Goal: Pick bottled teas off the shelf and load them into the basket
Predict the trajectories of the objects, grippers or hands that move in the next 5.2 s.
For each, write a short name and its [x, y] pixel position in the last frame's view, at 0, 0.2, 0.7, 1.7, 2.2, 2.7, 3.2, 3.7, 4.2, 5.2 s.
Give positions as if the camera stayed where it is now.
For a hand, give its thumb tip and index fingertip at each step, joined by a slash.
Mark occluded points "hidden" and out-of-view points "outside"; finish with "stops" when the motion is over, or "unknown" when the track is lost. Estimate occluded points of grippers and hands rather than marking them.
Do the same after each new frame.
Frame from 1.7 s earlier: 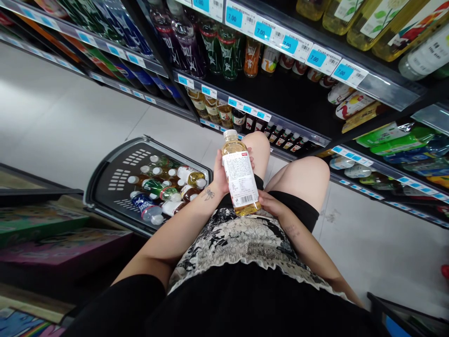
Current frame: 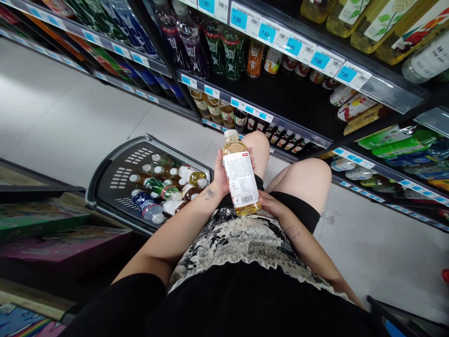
yellow tea bottle with white illustrated label: [239, 174] [239, 174] [240, 174] [241, 174] [257, 174] [251, 175] [257, 180] [258, 182] [301, 120] hidden
left hand: [220, 148]/[251, 149] [220, 147]/[251, 149] [220, 148]/[251, 149] [220, 148]/[251, 152] [262, 179]/[253, 161] unknown
right hand: [256, 201]/[243, 195] [256, 201]/[243, 195] [256, 200]/[242, 195] [260, 198]/[244, 196] [272, 182]/[252, 191] [268, 178]/[248, 191] [261, 196]/[253, 188] [251, 198]/[255, 182] [297, 118]/[291, 123] unknown

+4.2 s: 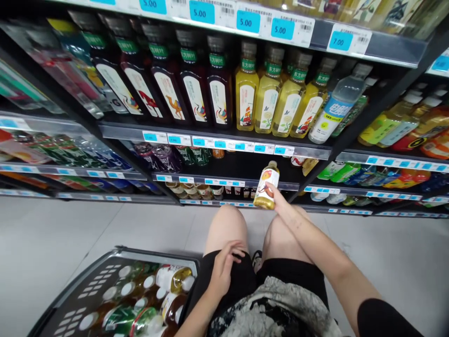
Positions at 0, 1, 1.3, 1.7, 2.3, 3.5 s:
yellow tea bottle with white illustrated label: [267, 185] hidden hidden [302, 165] stops
left hand: [230, 253]/[242, 244] [247, 245]/[252, 235] [251, 250]/[254, 237] [248, 257]/[251, 246] [253, 262]/[255, 252] [255, 252]/[258, 256]

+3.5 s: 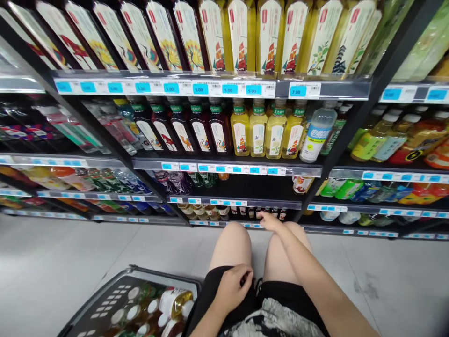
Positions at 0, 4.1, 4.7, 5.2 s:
yellow tea bottle with white illustrated label: [176, 303] [174, 286] [232, 288] [241, 280]
left hand: [251, 274]/[255, 279] [136, 292]/[145, 275] [209, 251]/[220, 252] [217, 249]/[226, 246]
right hand: [263, 223]/[259, 216] [242, 241]/[228, 250] [239, 279]/[224, 319] [239, 279]/[228, 290]

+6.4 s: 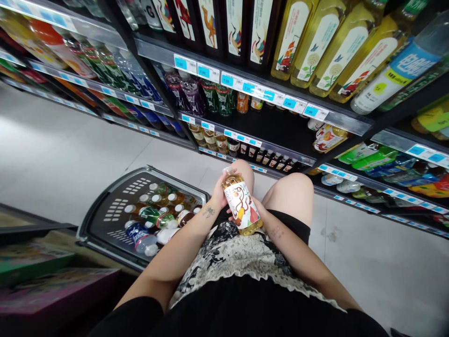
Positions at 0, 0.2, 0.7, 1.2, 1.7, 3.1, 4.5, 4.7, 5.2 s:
yellow tea bottle with white illustrated label: [241, 202] [241, 202] [241, 202] [241, 202] [241, 202] [241, 202] [266, 186] [261, 187] [251, 189]
left hand: [227, 171]/[236, 171] [227, 170]/[236, 171] [227, 171]/[236, 171] [227, 171]/[236, 171] [227, 171]/[236, 171] [227, 171]/[236, 171] [257, 195]/[261, 181] [262, 195]/[260, 178] [245, 175]/[253, 176]
right hand: [245, 194]/[229, 202] [245, 194]/[229, 202] [245, 194]/[229, 203] [245, 193]/[229, 203] [246, 192]/[229, 202] [250, 194]/[230, 202] [258, 193]/[267, 184] [252, 198]/[265, 182] [251, 205]/[256, 178]

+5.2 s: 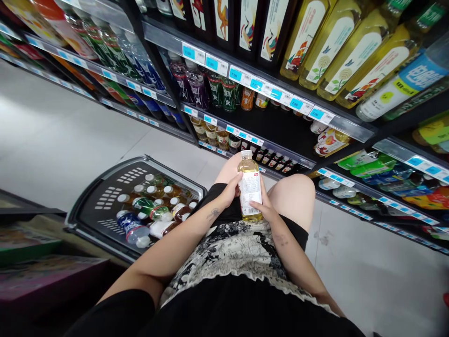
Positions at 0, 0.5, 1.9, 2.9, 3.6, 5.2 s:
right hand: [250, 203]/[257, 176] [256, 195]/[256, 174] [257, 199]/[261, 176] [266, 189]/[261, 176] [266, 188]/[261, 176] [251, 201]/[263, 176]

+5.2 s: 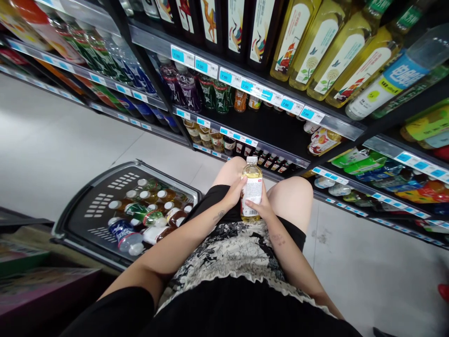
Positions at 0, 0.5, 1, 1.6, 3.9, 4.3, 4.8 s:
yellow tea bottle with white illustrated label: [251, 190] [255, 192] [254, 200] [237, 194] [299, 141] [302, 141] [306, 137]
left hand: [247, 176]/[251, 171] [246, 177]/[253, 181] unknown
right hand: [246, 202]/[258, 177] [254, 199]/[255, 185] [264, 194]/[241, 208] [232, 213]/[246, 186] [294, 135]/[308, 134] [297, 137]/[312, 139] [286, 140]/[308, 141]

